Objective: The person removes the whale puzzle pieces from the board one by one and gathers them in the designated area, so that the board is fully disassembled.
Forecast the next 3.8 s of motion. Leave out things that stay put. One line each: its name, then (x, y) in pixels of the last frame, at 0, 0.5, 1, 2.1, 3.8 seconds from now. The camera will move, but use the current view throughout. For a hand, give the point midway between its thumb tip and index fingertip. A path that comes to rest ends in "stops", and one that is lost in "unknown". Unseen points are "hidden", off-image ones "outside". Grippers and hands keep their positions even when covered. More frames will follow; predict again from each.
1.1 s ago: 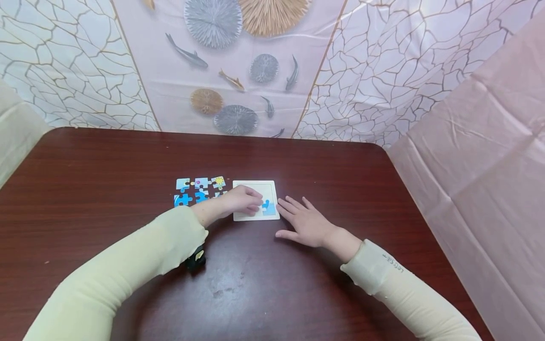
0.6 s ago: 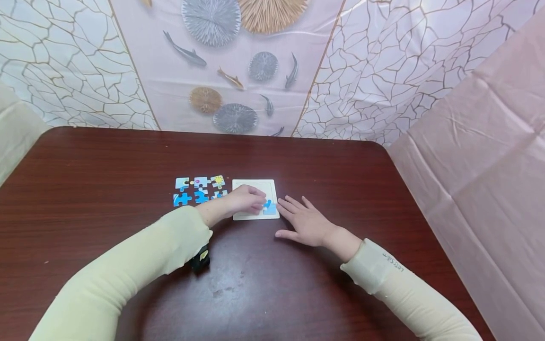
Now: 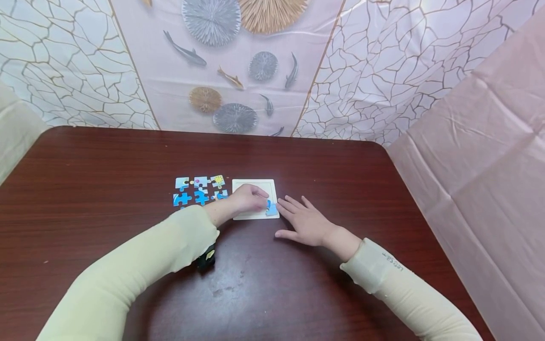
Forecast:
blue corner puzzle piece: (271, 207) (270, 207) (263, 202) (232, 203) hidden
left hand: (272, 200) (273, 201) (267, 195) (238, 195) unknown

